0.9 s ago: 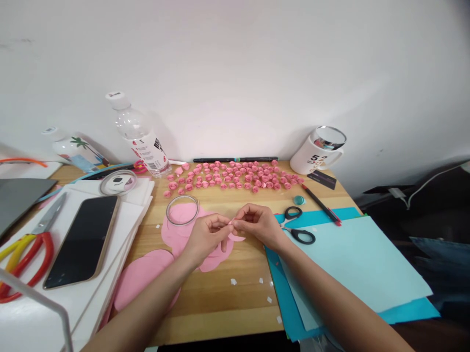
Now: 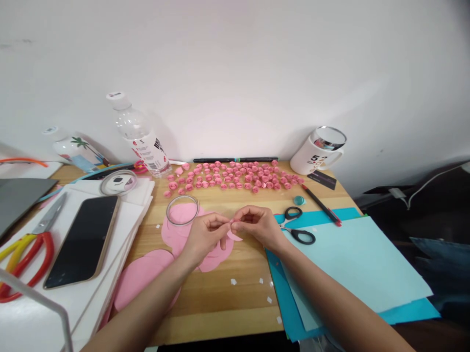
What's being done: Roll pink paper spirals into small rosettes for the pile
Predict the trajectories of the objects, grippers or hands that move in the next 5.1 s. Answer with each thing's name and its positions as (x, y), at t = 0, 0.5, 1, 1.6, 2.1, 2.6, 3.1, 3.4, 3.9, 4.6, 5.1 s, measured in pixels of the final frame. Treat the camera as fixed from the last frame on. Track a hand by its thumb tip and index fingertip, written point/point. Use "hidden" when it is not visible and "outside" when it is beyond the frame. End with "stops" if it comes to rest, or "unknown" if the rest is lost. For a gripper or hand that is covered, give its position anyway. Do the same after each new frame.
pink paper spiral rosette: (232, 229) (231, 227) (232, 226) (233, 227) (227, 221) (230, 221) (232, 220) (231, 220) (232, 219) (229, 219) (227, 221)
left hand: (234, 224)/(232, 227) (234, 223)/(232, 225) (234, 223)/(233, 224) (233, 223)/(234, 226) (228, 217)/(227, 218) (232, 220)/(230, 218) (233, 222)/(231, 220) (234, 224)/(231, 220) (231, 224)/(232, 222) (228, 225)/(230, 214) (227, 224)/(229, 211)

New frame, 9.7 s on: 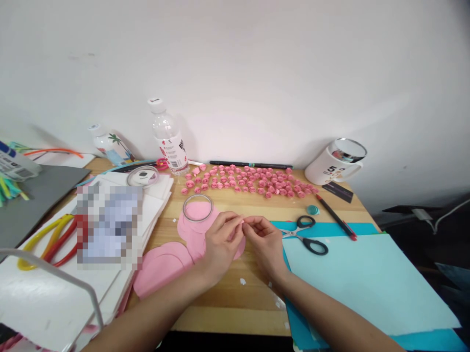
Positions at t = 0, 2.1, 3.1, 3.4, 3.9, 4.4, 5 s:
pink paper spiral rosette: (242, 222) (196, 184) (201, 190) (200, 190) (197, 191) stops
black-handled scissors: (303, 234) (303, 234) (306, 227) (258, 219) (216, 209) (222, 210) (222, 213)
left hand: (239, 225)/(247, 221) (199, 191)/(201, 181) (200, 201)/(205, 188) stops
right hand: (243, 225)/(244, 224) (230, 209)/(220, 206) (311, 231)/(302, 210) (263, 224)/(251, 211) (216, 210)/(219, 206) (220, 211)/(221, 205) (219, 214)/(221, 208)

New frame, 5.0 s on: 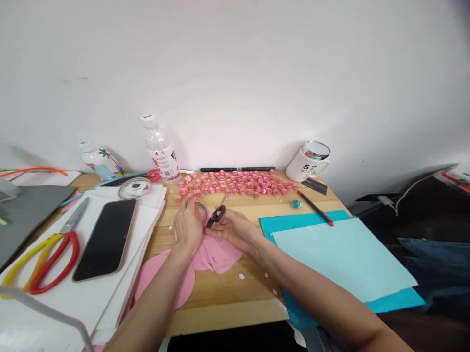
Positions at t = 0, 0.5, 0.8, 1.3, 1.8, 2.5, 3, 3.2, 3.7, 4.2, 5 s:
pink paper spiral rosette: (189, 197) (189, 196) (193, 195) (204, 200) (206, 201) (214, 202) (221, 209) (222, 208) (222, 208) (224, 210) (229, 212)
black-handled scissors: (217, 213) (221, 209) (230, 221) (229, 221) (229, 221) (263, 213) (281, 225) stops
thin tape roll: (200, 213) (195, 205) (202, 206) (209, 211) (210, 212) (216, 214) (220, 220) stops
left hand: (194, 205)/(198, 197) (189, 198)/(189, 192) (195, 197)/(193, 192) (208, 199)/(206, 195) (210, 200)/(208, 195) (217, 206)/(217, 201) (220, 213)/(226, 209) (221, 209)/(224, 206) (224, 210)/(224, 206) (226, 211)/(227, 207) (232, 216)/(230, 210)
right hand: (215, 215)/(216, 210) (219, 217)/(219, 202) (226, 239)/(221, 209) (225, 235)/(219, 213) (228, 230)/(219, 213) (264, 218)/(253, 205) (276, 215)/(268, 215) (266, 217)/(263, 219) (264, 217)/(265, 221) (252, 213)/(255, 218) (233, 216)/(235, 219)

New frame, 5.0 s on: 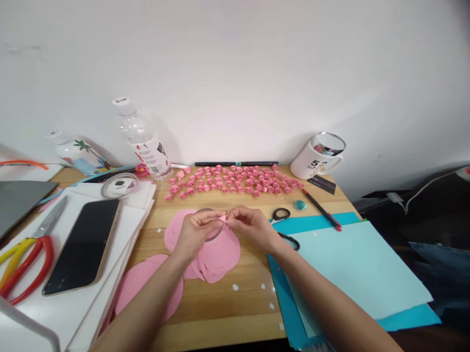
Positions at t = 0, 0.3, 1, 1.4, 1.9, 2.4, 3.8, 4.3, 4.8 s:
right hand: (227, 223)/(229, 225) (229, 221)/(229, 224) (229, 218)/(236, 216) (229, 217)/(232, 217) (228, 220)/(232, 220) (230, 220)/(226, 224) (233, 218)/(235, 223) (234, 219)/(237, 217) (235, 220)/(229, 222)

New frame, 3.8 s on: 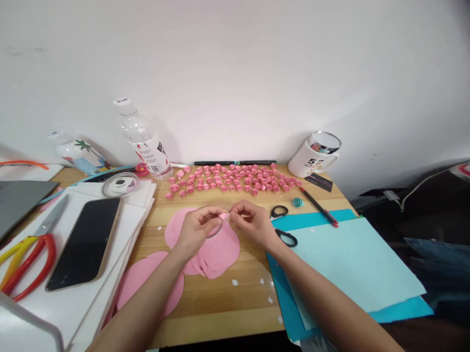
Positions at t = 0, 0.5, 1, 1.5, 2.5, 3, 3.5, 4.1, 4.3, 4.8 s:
right hand: (231, 214)/(234, 219) (233, 216)/(236, 214) (234, 217)/(228, 219) (232, 218)/(228, 220) (227, 220)/(223, 217) (227, 220)/(225, 216) (226, 221)/(226, 218) (228, 217)/(227, 215) (230, 215)/(229, 215) (238, 218)/(223, 217)

